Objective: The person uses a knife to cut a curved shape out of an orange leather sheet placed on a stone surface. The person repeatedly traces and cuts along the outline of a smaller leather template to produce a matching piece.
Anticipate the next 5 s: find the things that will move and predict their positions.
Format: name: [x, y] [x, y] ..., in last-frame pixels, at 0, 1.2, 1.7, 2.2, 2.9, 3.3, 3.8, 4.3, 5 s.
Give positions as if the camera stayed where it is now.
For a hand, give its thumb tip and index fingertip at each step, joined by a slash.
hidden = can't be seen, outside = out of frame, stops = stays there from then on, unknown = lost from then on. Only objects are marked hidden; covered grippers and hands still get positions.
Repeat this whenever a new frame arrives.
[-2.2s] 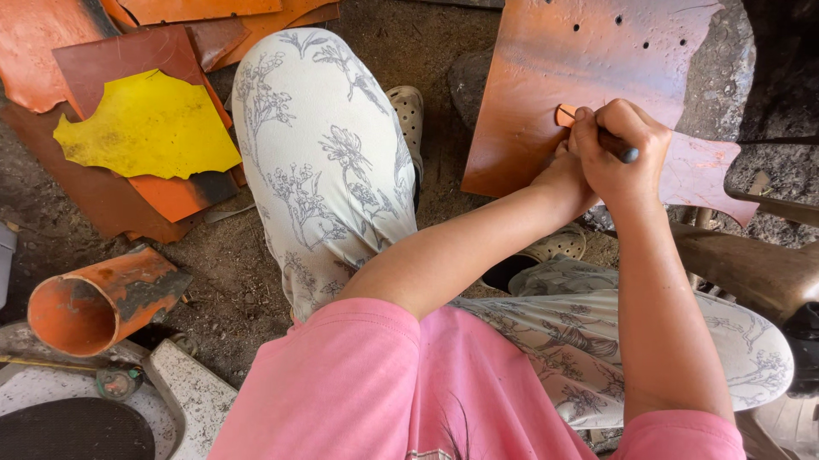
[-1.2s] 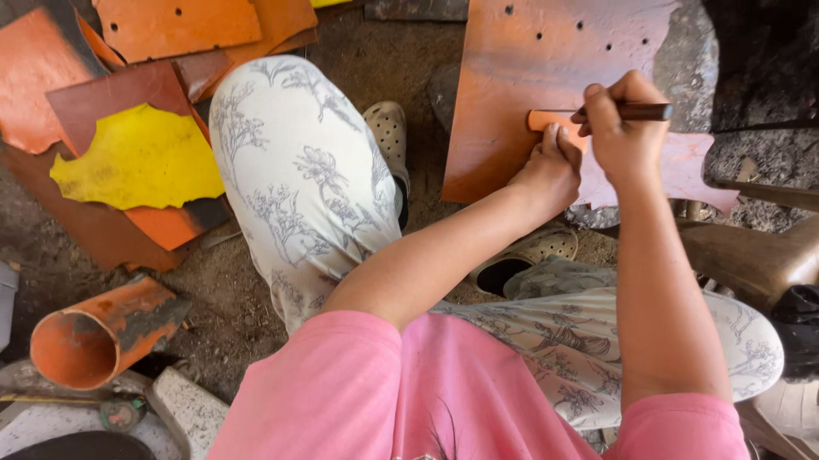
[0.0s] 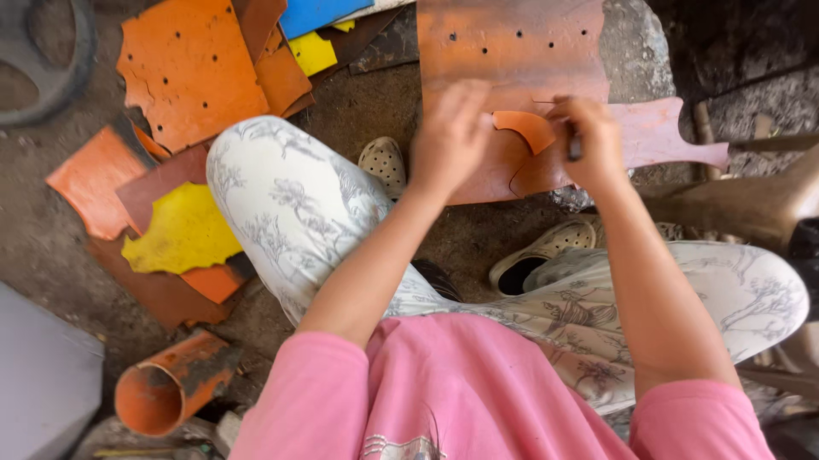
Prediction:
dark-handled pointed knife: [572, 134] [581, 92] [592, 104] [576, 106] [546, 109] [537, 119] [602, 97] [563, 112] [563, 119]
small curved orange template: [526, 125] [482, 125] [486, 120] [486, 115] [472, 109] [520, 87] [487, 119] stops
left hand: [483, 120]/[480, 93] [454, 127]/[446, 113] [457, 122]/[444, 122] [458, 125]/[447, 129] [451, 121]/[441, 119] [510, 110]/[509, 95] [463, 119]/[467, 102] [456, 111]/[458, 97] [467, 132]/[466, 103]
right hand: [557, 123]/[559, 115] [548, 89]/[564, 84] [563, 99]/[579, 100] [551, 106]/[564, 105] [516, 108]/[532, 104] [516, 103]/[532, 103] [572, 76]/[589, 82] [534, 110]/[553, 104] [535, 128]/[554, 112]

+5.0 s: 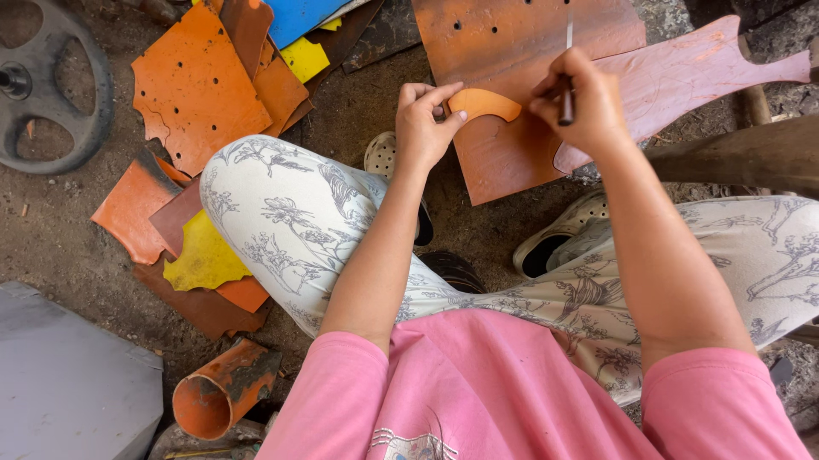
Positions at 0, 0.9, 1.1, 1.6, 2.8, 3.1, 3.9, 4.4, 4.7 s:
dark-handled pointed knife: [567, 84] [547, 93] [544, 93] [601, 63] [503, 43] [506, 34] [589, 100] [572, 127] [567, 134]
left hand: [464, 116]/[459, 85] [440, 99]/[433, 75] [444, 106]/[432, 85] [436, 94]/[432, 75] [493, 134]/[494, 119] [491, 137]/[494, 123] [488, 130]/[499, 119] [490, 116]/[495, 110] [490, 121]/[496, 110]
right hand: [538, 99]/[556, 78] [519, 108]/[537, 90] [516, 109]/[534, 90] [568, 49]/[583, 43] [469, 34]/[491, 52] [468, 37]/[492, 51] [559, 83]/[579, 100] [550, 100]/[565, 124] [548, 105]/[562, 129]

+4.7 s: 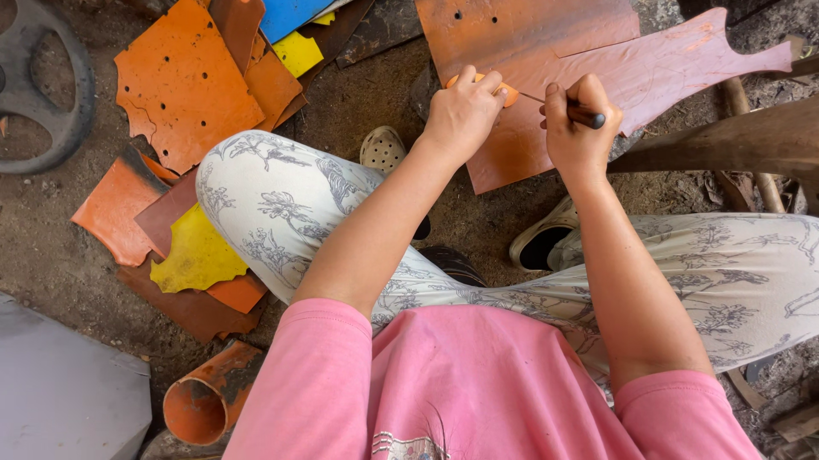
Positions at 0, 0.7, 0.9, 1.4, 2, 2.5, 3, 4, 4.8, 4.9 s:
dark-handled pointed knife: [572, 112] [532, 145] [559, 142] [537, 134] [524, 126] [532, 120] [560, 127] [517, 142] [548, 127] [552, 139]
left hand: [493, 104]/[499, 93] [494, 99]/[491, 100] [495, 98]/[496, 96] [491, 97]/[489, 83] [493, 97]/[488, 95] [487, 100]/[482, 97] [492, 98]/[484, 93] [497, 97]/[493, 83] [497, 98]/[493, 81] [491, 100]/[494, 90]
right hand: [553, 83]/[567, 107] [522, 116]/[531, 141] [541, 112]/[549, 135] [519, 111]/[527, 129] [502, 105]/[512, 125] [515, 96]/[541, 115] [540, 104]/[555, 127] [497, 117]/[507, 136] [530, 103]/[547, 127] [527, 107]/[539, 127]

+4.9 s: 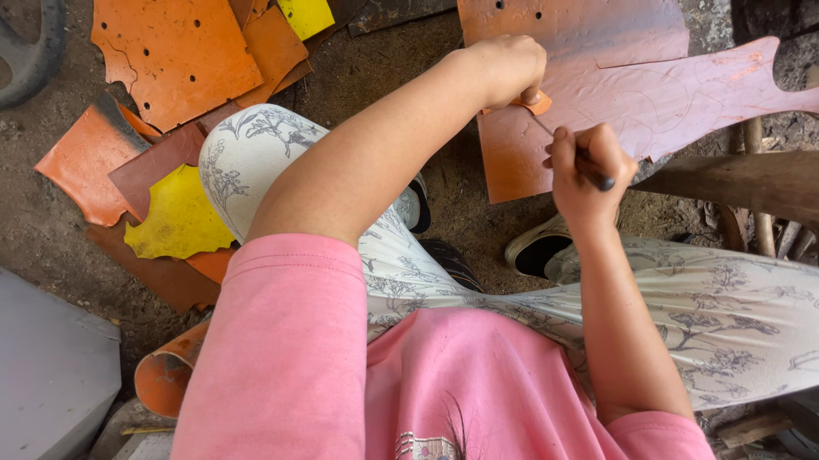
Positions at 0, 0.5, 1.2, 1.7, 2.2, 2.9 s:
dark-handled pointed knife: [582, 162] [519, 142] [532, 148] [535, 116] [653, 127] [655, 155]
small curved orange template: [536, 101] [536, 101] [536, 101] [497, 84] [604, 113] [615, 126]
large orange leather sheet: [576, 77] [576, 77] [576, 77] [576, 77] [563, 104] [560, 115]
left hand: [518, 104]/[522, 94] [510, 95]/[518, 92] [517, 100]/[521, 92] [471, 100]/[445, 79] [497, 200]/[478, 177] [460, 119]/[447, 110]
right hand: [561, 124]/[570, 147] [498, 106]/[511, 132] [512, 119]/[525, 141] [517, 109]/[529, 98] [627, 123]/[651, 116] [640, 147]/[656, 148]

